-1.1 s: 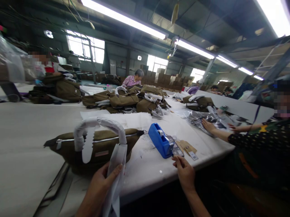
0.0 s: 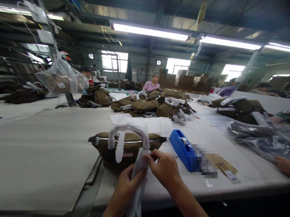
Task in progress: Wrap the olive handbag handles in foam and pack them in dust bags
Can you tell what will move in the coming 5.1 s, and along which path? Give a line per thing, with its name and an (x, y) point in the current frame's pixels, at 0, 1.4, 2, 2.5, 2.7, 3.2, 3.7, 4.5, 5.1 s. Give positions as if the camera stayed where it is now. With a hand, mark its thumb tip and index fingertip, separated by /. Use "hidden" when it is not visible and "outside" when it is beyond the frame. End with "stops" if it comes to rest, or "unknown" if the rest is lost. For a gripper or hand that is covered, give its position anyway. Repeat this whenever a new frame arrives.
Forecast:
olive handbag: (127, 152) (124, 150) (123, 150) (123, 151) (123, 150) (120, 149) (119, 150) (124, 148) (125, 150)
white foam strap sleeve: (139, 180) (150, 181) (151, 181) (147, 185) (147, 182) (146, 178) (144, 173) (145, 179) (141, 181)
left hand: (146, 169)/(146, 168) (149, 166)/(148, 167) (151, 164)/(148, 165) (139, 178)/(143, 176) (145, 190)/(143, 184) (143, 185)/(140, 180) (142, 182)/(139, 178) (144, 183)/(140, 178) (142, 187)/(138, 180)
right hand: (146, 155)/(149, 160) (149, 194)/(145, 187) outside/(137, 201) (145, 205)/(138, 215) (142, 210)/(136, 214) (196, 147)/(194, 149) (205, 157)/(202, 158) (166, 181)/(164, 188) (140, 182)/(146, 186)

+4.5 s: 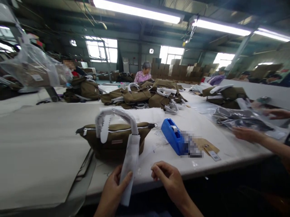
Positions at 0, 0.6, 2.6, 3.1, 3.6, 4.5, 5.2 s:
olive handbag: (116, 141) (117, 143) (110, 140) (110, 140) (122, 144) (128, 144) (133, 142)
white foam strap sleeve: (130, 168) (127, 170) (144, 158) stops
brown hang tag with barcode label: (212, 153) (212, 153) (204, 142) (228, 136) (169, 157) (126, 156) (127, 154)
right hand: (153, 166)/(152, 173) (130, 170)/(136, 173) (205, 139)/(206, 139) (225, 126)/(226, 130) (167, 139)/(163, 137) (129, 138)/(125, 137) (126, 140)/(129, 136)

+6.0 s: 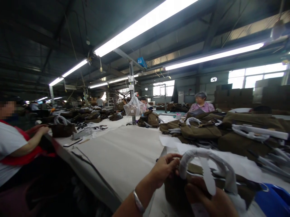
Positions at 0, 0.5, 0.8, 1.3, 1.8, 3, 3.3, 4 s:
olive handbag: (204, 188) (207, 190) (207, 190) (204, 189) (206, 188) (205, 181) stops
brown hang tag with barcode label: (197, 205) (193, 199) (189, 199) (187, 197) (191, 198) (194, 198) stops
left hand: (182, 160)/(183, 158) (171, 156)/(170, 153) (175, 157)/(176, 156) (178, 162)/(177, 154) (169, 160)/(173, 161) (187, 175)/(197, 175) (188, 175)/(191, 176) (189, 179)/(193, 178)
right hand: (190, 185)/(188, 184) (198, 188)/(193, 181) (194, 183)/(191, 181) (197, 182)/(190, 179) (197, 183)/(194, 182) (198, 186)/(195, 179) stops

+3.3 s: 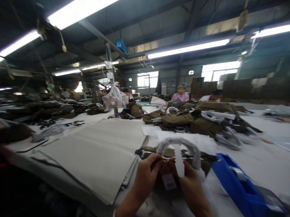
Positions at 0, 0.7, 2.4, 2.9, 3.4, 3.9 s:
olive handbag: (176, 168) (176, 168) (174, 179) (170, 171) (165, 162) (164, 158)
white foam strap sleeve: (205, 184) (205, 184) (225, 200) (172, 179) (166, 163) (167, 160)
brown hang tag with barcode label: (168, 178) (169, 178) (174, 172) stops
left hand: (163, 162)/(165, 162) (164, 165)/(167, 164) (151, 154)/(150, 157) (172, 158)/(176, 150) (167, 155)/(169, 150) (167, 158)/(170, 153)
right hand: (170, 168)/(169, 161) (172, 168)/(169, 162) (204, 157)/(208, 154) (176, 152)/(171, 150) (173, 154)/(170, 148) (172, 154)/(170, 148)

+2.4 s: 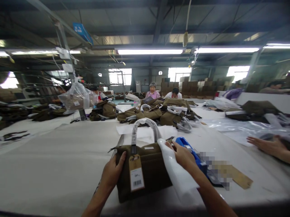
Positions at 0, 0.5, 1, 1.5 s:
olive handbag: (145, 170) (141, 164) (138, 157) (137, 154)
white foam strap sleeve: (178, 172) (141, 171) (139, 159) (140, 156)
left hand: (124, 154)/(124, 156) (143, 152)/(147, 144) (140, 151)/(142, 146) (140, 154)/(143, 148)
right hand: (167, 144)/(170, 141) (146, 146)/(143, 145) (146, 148)/(143, 143) (145, 148)/(143, 143)

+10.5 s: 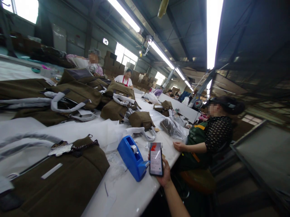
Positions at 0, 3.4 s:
right hand: (162, 157)/(155, 154) (115, 189)/(122, 163)

